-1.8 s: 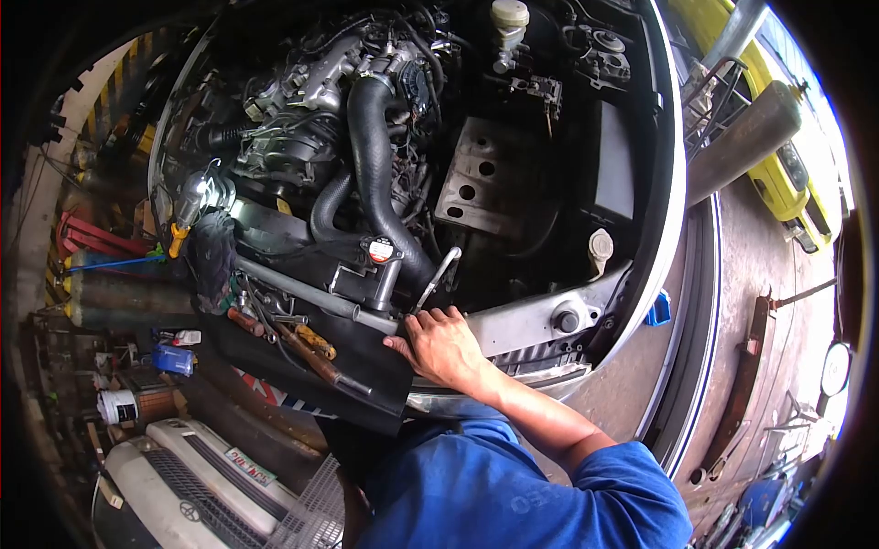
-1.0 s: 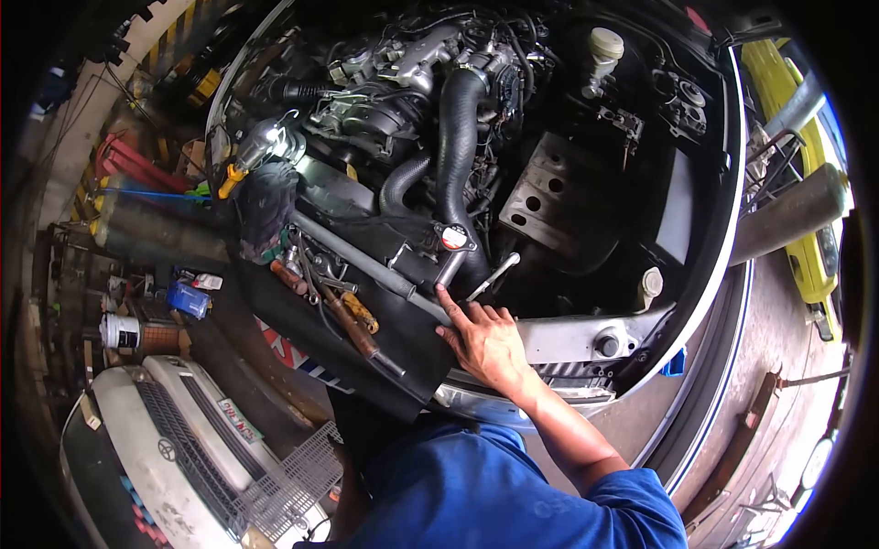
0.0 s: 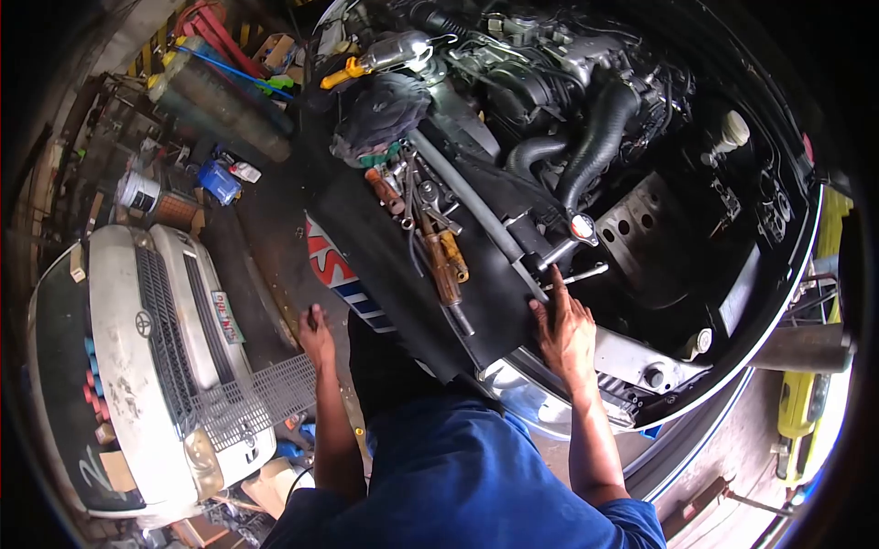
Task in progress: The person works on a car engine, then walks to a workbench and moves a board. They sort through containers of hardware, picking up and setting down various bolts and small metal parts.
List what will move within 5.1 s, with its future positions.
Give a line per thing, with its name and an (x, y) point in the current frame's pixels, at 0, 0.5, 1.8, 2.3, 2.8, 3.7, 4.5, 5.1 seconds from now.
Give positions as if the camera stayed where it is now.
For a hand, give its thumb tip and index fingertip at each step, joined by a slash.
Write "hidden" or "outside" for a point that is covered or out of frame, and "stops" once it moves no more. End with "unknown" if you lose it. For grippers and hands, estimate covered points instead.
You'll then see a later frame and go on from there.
chrome deep socket: hidden hidden hidden hidden hidden (475, 89) (480, 72) (475, 71)
left hand: (318, 308)/(318, 308) (372, 192)/(373, 184) (396, 190)/(425, 170) (398, 202)/(427, 177) (409, 183)/(428, 171) (480, 92)/(482, 94) (479, 67)/(482, 71) (476, 64)/(485, 76)
right hand: (536, 304)/(561, 267) (544, 289)/(561, 276) (556, 287)/(565, 287) (559, 287)/(566, 293) (586, 280)/(592, 278) (595, 274)/(608, 286) (594, 269)/(603, 282) (592, 272)/(599, 284)

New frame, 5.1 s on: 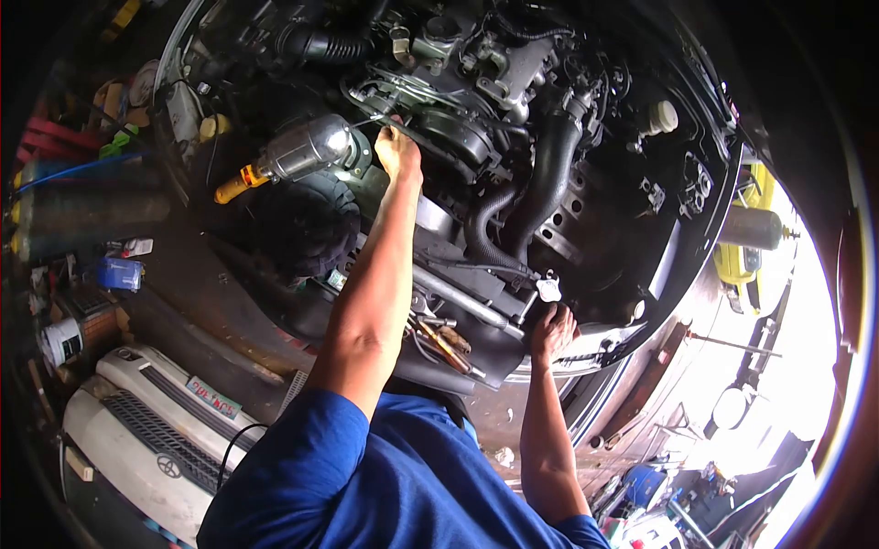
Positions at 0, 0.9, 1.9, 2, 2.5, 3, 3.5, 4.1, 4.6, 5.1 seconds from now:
chrome deep socket: (394, 124) (389, 125) (390, 130) (389, 128) (395, 130) (391, 129) (391, 130) (372, 230) (360, 364) (362, 367)
left hand: (395, 116)/(407, 126) (400, 121)/(404, 126) (399, 120)/(406, 126) (396, 117)/(405, 126) (404, 124)/(406, 127) (403, 118)/(404, 123) (397, 120)/(406, 126) (365, 220)/(366, 231) (342, 331)/(353, 339) (363, 348)/(366, 342)

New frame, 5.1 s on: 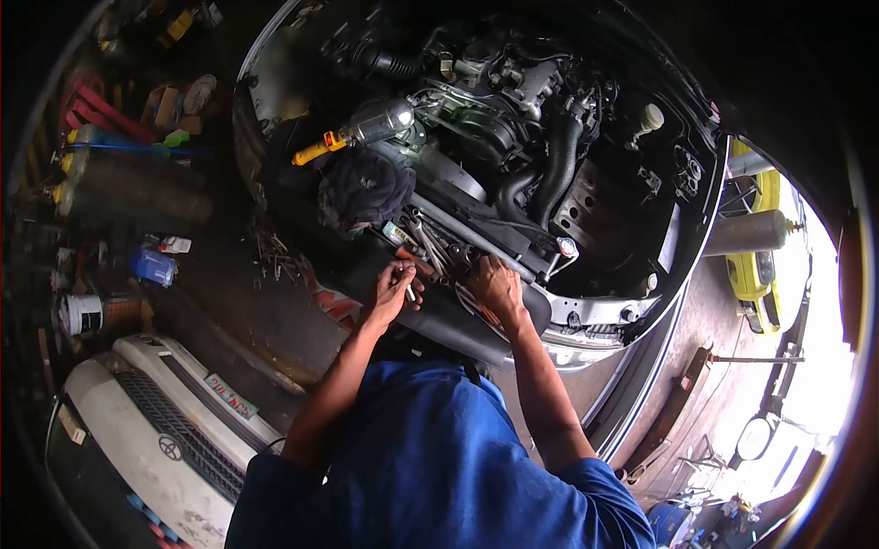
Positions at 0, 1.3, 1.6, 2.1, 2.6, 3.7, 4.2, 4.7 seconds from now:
chrome deep socket: (409, 290) (471, 257) (471, 236) (441, 141) hidden hidden hidden hidden
chrome ratchet wrench: (474, 269) (472, 295) (482, 255) (463, 149) (449, 129) (445, 126) (455, 134) hidden
left hand: (413, 267)/(415, 269) (468, 257)/(467, 277) (473, 214)/(469, 233) (444, 131)/(442, 135) (433, 123)/(452, 124) (429, 116)/(454, 112) (440, 122)/(449, 121) (435, 114)/(450, 110)
right hand: (471, 275)/(483, 268) (469, 288)/(463, 298) (484, 258)/(496, 270) (464, 150)/(468, 143) (448, 116)/(449, 118) (442, 117)/(446, 109) (458, 133)/(469, 129) (442, 115)/(445, 113)

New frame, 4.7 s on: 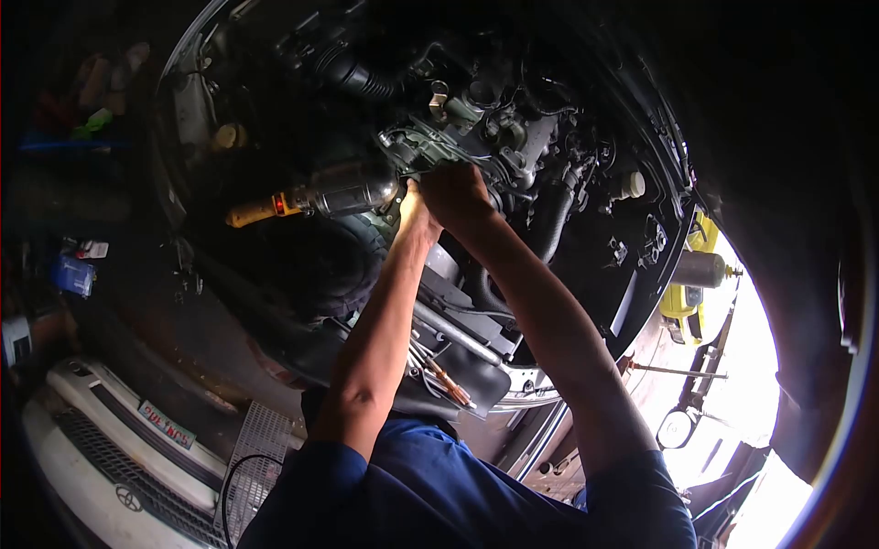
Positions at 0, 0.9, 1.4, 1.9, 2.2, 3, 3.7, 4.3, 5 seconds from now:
work light with yellow handle: (317, 195) (317, 195) (317, 195) (317, 195) (317, 195) (317, 195) (308, 161) (297, 137) (297, 138)
chrome deep socket: hidden hidden hidden hidden (435, 233) (448, 336) stops
chrome ratchet wrench: hidden hidden (436, 199) (433, 196) (450, 263) (441, 357) stops
left hand: (421, 175)/(440, 173) (421, 178)/(445, 176) (423, 178)/(437, 171) (410, 187)/(439, 186) (419, 253)/(439, 263) (344, 307)/(342, 293) (274, 195)/(257, 168) (269, 176)/(246, 156) (272, 178)/(246, 158)
right hand: (437, 191)/(440, 188) (442, 200)/(449, 195) (451, 205)/(460, 195) (454, 206)/(462, 197) (475, 296)/(485, 290) (465, 375)/(474, 363) (421, 207)/(437, 187) (419, 173)/(429, 165) (418, 189)/(433, 165)

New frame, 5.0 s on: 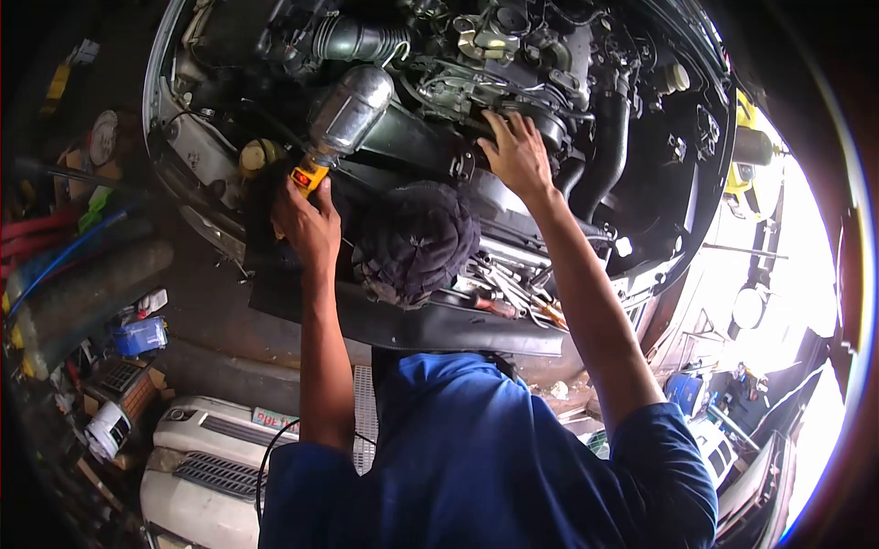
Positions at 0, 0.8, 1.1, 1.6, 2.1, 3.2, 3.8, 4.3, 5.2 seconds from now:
work light with yellow handle: (335, 132) (330, 166) stops
left hand: (327, 182)/(288, 174) (379, 237)/(345, 217) (448, 304)/(430, 285) (419, 351)/(400, 340) (353, 373)/(351, 375) (306, 427)/(309, 424) (208, 397)/(213, 394) (197, 381)/(199, 383) (197, 381)/(202, 381)
right hand: (486, 141)/(493, 113) (574, 313)/(585, 301) (581, 312)/(593, 300) (607, 292)/(609, 286) (598, 284)/(602, 278) (378, 316)/(379, 318) (253, 345)/(257, 343) (312, 395)/(312, 394) (324, 357)/(323, 355)

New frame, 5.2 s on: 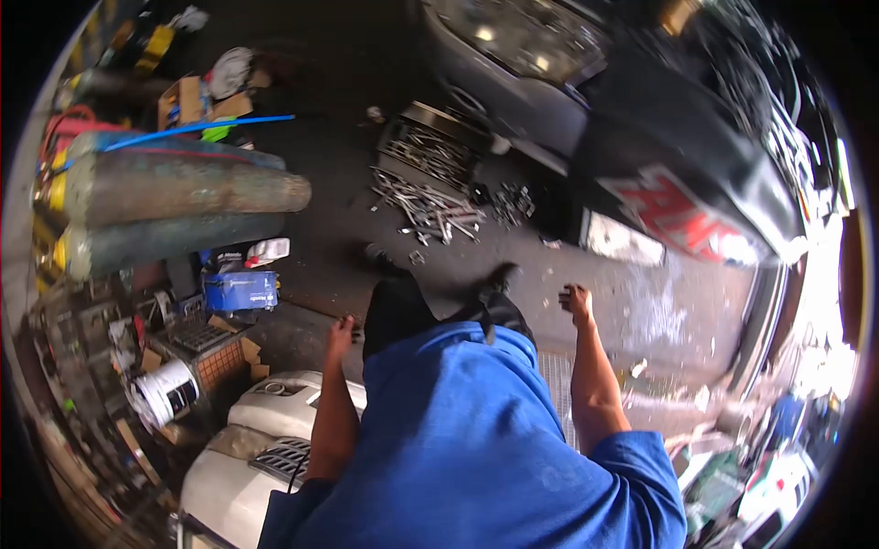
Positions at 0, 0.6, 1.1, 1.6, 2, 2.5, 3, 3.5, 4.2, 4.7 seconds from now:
left hand: (350, 313)/(354, 319) (254, 224)/(260, 230) (252, 119)/(258, 126) (259, 1)/(260, 8) outside outside outside outside unknown
right hand: (567, 283)/(561, 284) (389, 161)/(393, 169) (376, 92)/(384, 92) outside unknown

